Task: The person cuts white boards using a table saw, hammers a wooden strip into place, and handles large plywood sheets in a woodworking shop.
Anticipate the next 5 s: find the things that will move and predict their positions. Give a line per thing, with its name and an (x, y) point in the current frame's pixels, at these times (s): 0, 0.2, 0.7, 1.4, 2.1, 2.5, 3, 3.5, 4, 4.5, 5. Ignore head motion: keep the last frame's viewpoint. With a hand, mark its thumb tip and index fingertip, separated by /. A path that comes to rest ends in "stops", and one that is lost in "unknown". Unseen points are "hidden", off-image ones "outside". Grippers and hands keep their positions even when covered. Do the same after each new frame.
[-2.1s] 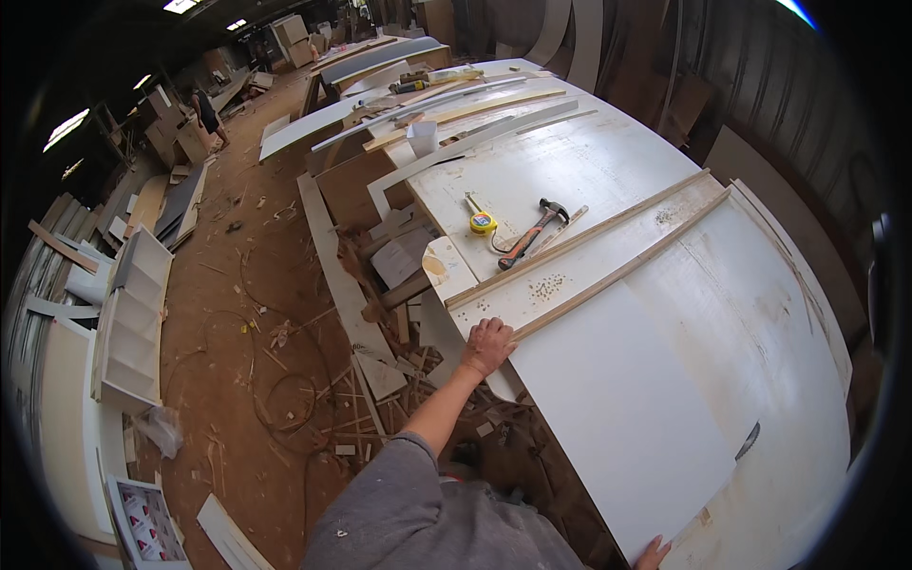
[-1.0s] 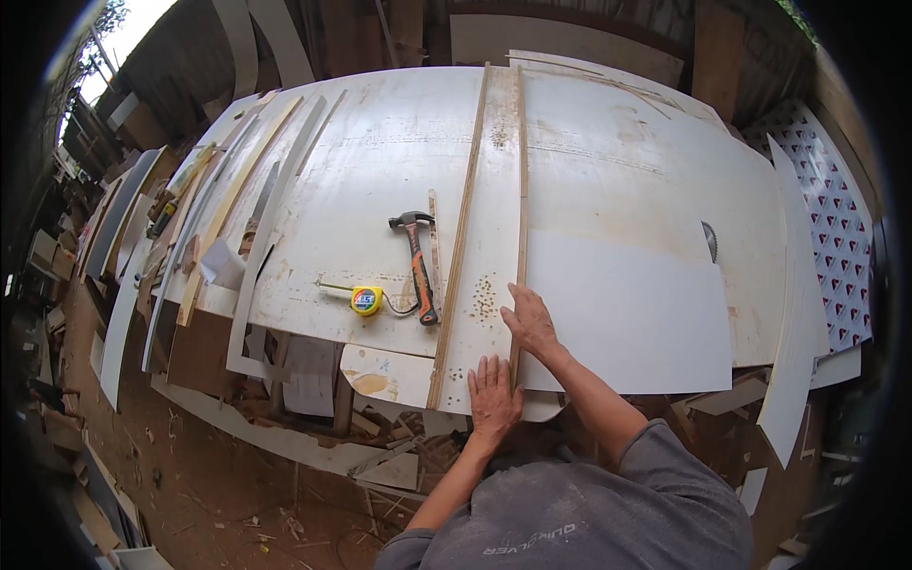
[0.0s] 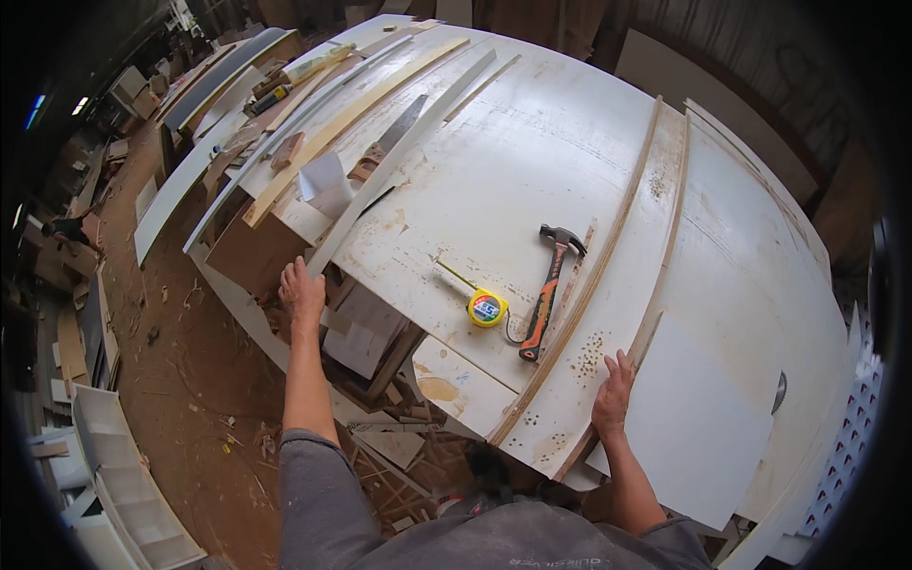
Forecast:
short white rectangular board: (691, 420) (691, 420) (691, 420) (691, 420) (681, 415) (693, 418) (712, 376) (715, 375) (705, 366) (713, 370) (716, 379)
long white L-shaped strip: (392, 160) (401, 154) (441, 173) (677, 318) (667, 303) (682, 313) stops
left hand: (320, 276)/(298, 257) (315, 283)/(304, 275) (339, 346)/(326, 354) (548, 482)/(534, 487) (556, 453)/(563, 428) (611, 472)/(635, 445) (642, 423)/(662, 395) (656, 415)/(672, 386) (609, 331)/(602, 302) (562, 326)/(553, 317) (568, 326)/(560, 319)
right hand: (609, 384)/(608, 358) (606, 382)/(604, 358) (595, 375)/(600, 351) (709, 478)/(722, 465) (719, 499)/(727, 497) (718, 498)/(728, 495) (742, 455)/(750, 451) (750, 448)/(756, 442) (743, 447)/(756, 439) (671, 427)/(689, 405) (673, 424)/(690, 402)

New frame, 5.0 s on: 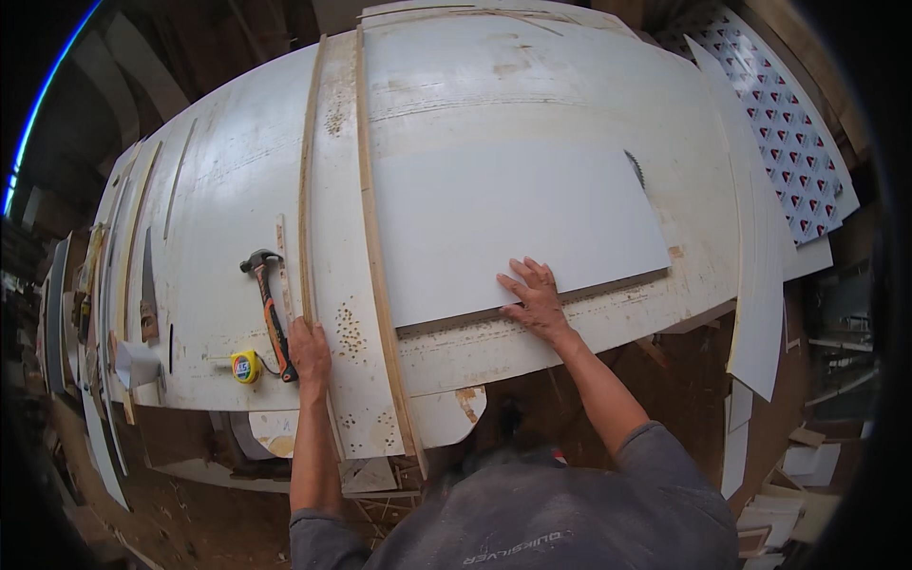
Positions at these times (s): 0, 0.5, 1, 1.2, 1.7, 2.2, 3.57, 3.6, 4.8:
white saw fence with wooden rails: (339, 242) (335, 256) (305, 301) (305, 301) (301, 272) (310, 287) (328, 263) (331, 255) (325, 210)
orange and black claw hammer: (271, 315) (271, 315) (271, 315) (271, 315) (273, 316) (321, 292) (389, 341) (394, 333) (339, 133)
left hand: (316, 324)/(307, 324) (324, 326)/(295, 307) (303, 467)/(300, 462) (322, 447)/(336, 439) (327, 435)/(345, 437) (328, 433)/(346, 437) (319, 437)/(335, 433) (319, 438)/(337, 436) (401, 313)/(357, 300)
right hand: (505, 311)/(502, 277) (502, 303)/(503, 270) (465, 383)/(459, 364) (364, 378)/(355, 358) (272, 336)/(265, 303) (356, 349)/(344, 294) (440, 367)/(422, 327) (441, 366)/(424, 324) (361, 153)/(355, 127)

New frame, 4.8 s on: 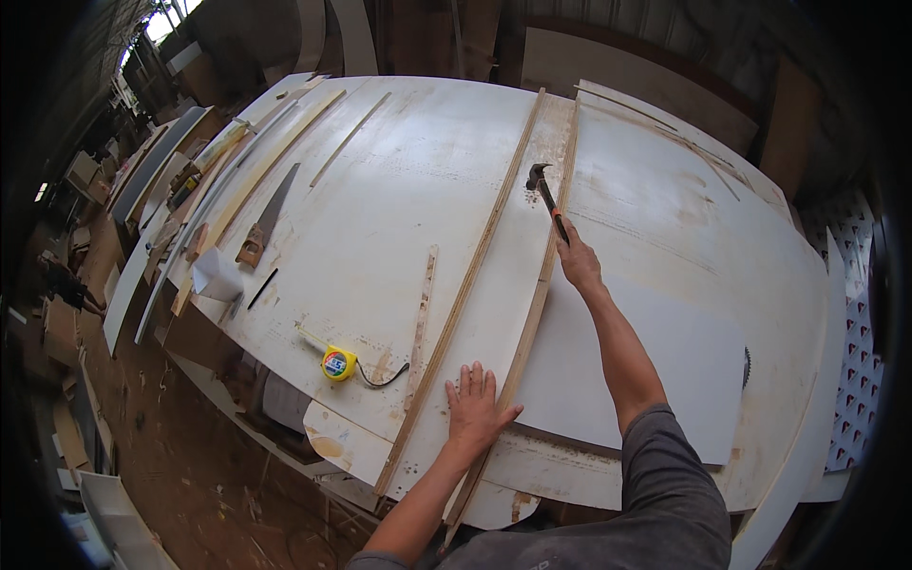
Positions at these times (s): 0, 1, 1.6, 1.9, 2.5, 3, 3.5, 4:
short white rectangular board: (653, 363) (653, 363) (659, 372) (668, 369) (723, 466) hidden hidden hidden
orange and black claw hammer: (554, 214) (414, 346) (414, 346) (414, 346) hidden hidden hidden hidden
left hand: (520, 406)/(487, 370) (562, 439)/(560, 404) (572, 442)/(571, 410) (568, 442)/(575, 411) (558, 473)/(563, 443) outside/(655, 554) outside unknown
right hand: (560, 242)/(566, 215) (618, 310)/(622, 298) (652, 287)/(654, 285) (688, 277)/(688, 277) (712, 491)/(737, 468) unknown

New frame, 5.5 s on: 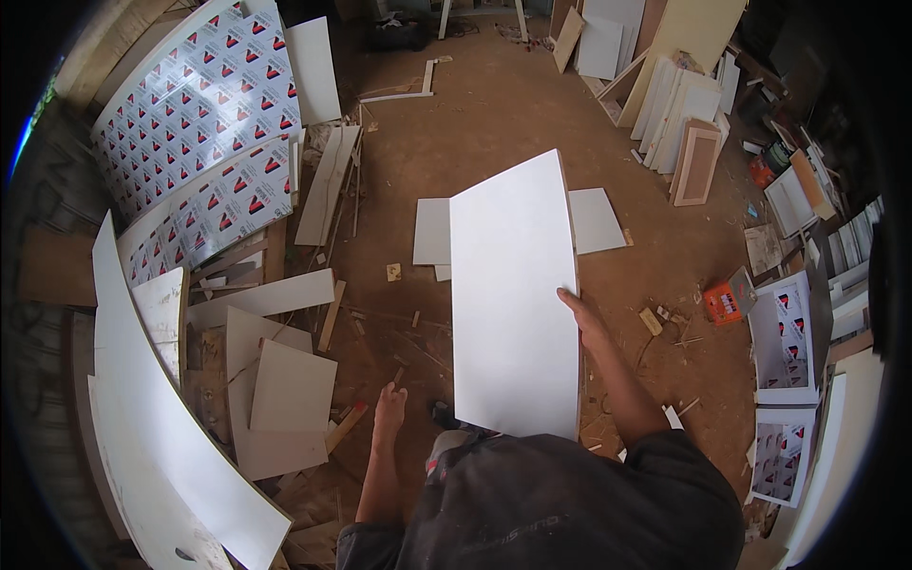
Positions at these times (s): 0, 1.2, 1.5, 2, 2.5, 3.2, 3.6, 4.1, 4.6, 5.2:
short white rectangular board: (513, 299) (584, 273) (577, 258) (578, 248) (583, 238) (565, 249) (565, 249) (565, 249) hidden hidden
long white board: (157, 420) (157, 420) (157, 420) (157, 420) (157, 420) (157, 420) (157, 420) (187, 429) (196, 408) (206, 458)
left hand: (407, 395)/(398, 383) (440, 420)/(443, 430) (471, 390)/(468, 402) (474, 423)/(474, 431) (478, 422)/(477, 433) (492, 419)/(491, 421) (430, 454)/(437, 459) (283, 517)/(296, 510) (284, 510)/(289, 500) outside/(326, 568)
right hand: (558, 289)/(556, 288) (608, 255)/(604, 261) (600, 237)/(595, 242) (596, 226)/(595, 231) (601, 224)/(601, 229) (574, 262)/(582, 263) (496, 299)/(498, 296) (264, 368)/(271, 368) (203, 395)/(214, 390) (229, 467)/(235, 466)

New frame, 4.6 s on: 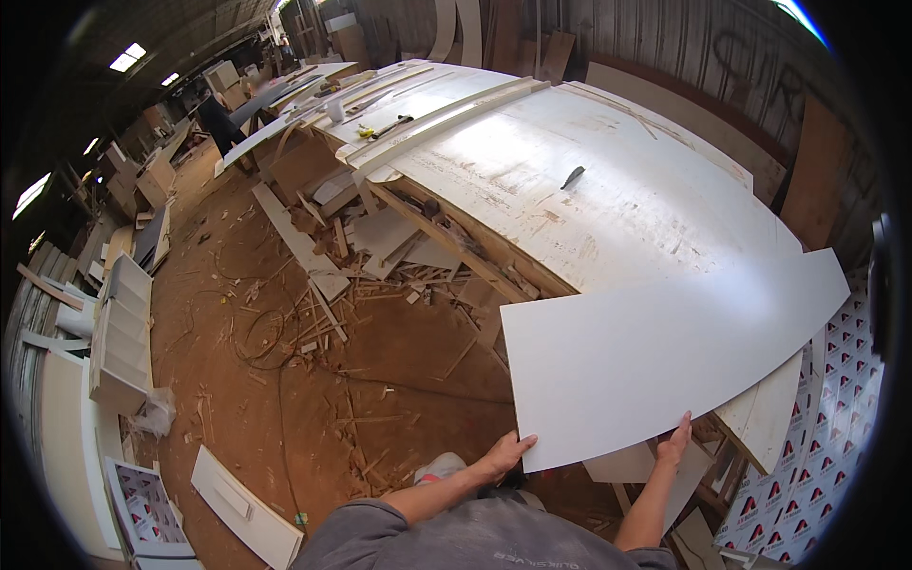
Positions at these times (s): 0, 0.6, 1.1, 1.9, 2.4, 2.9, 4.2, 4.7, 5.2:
long white board: (684, 349) (642, 328) (562, 267) (579, 277) (536, 255) (537, 241) (535, 263) (532, 259) (555, 266)
left hand: (536, 434)/(540, 435) (448, 367)/(451, 378) (371, 257)/(368, 266) (379, 264)/(385, 276) (357, 223)/(359, 237) (378, 194)/(376, 210) (409, 202)/(406, 217) stops
right hand: (691, 410)/(683, 412) (619, 389)/(613, 386) (518, 314)/(512, 318) (624, 319)/(619, 323) (568, 306)/(565, 306) (547, 289)/(543, 291) (621, 365)/(617, 368) (613, 362)/(611, 366) (609, 361)/(599, 349)

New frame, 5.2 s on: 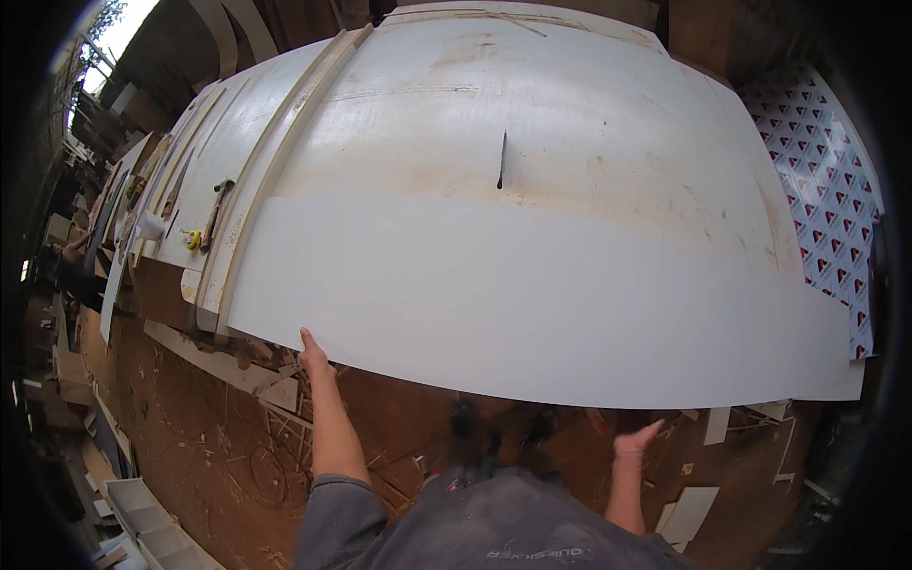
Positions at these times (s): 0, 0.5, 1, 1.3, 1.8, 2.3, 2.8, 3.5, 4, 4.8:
long white board: (542, 302) (540, 306) (543, 303) (540, 311) (536, 292) (537, 272) (528, 265) (541, 262) (536, 245) (536, 207)
left hand: (302, 325)/(315, 335) (301, 323)/(313, 332) (308, 320)/(317, 333) (334, 332)/(342, 341) (337, 324)/(344, 334) (343, 306)/(348, 318) (343, 295)/(352, 312) (383, 333)/(368, 291) (384, 320)/(374, 279) (392, 274)/(385, 236)
right hand: (668, 404)/(645, 386) (631, 376)/(611, 359) (655, 391)/(638, 375) (711, 405)/(701, 391) (705, 383)/(693, 372) (708, 365)/(697, 356) (701, 356)/(699, 357) (598, 364)/(614, 331) (599, 357)/(615, 325) (606, 308)/(617, 275)

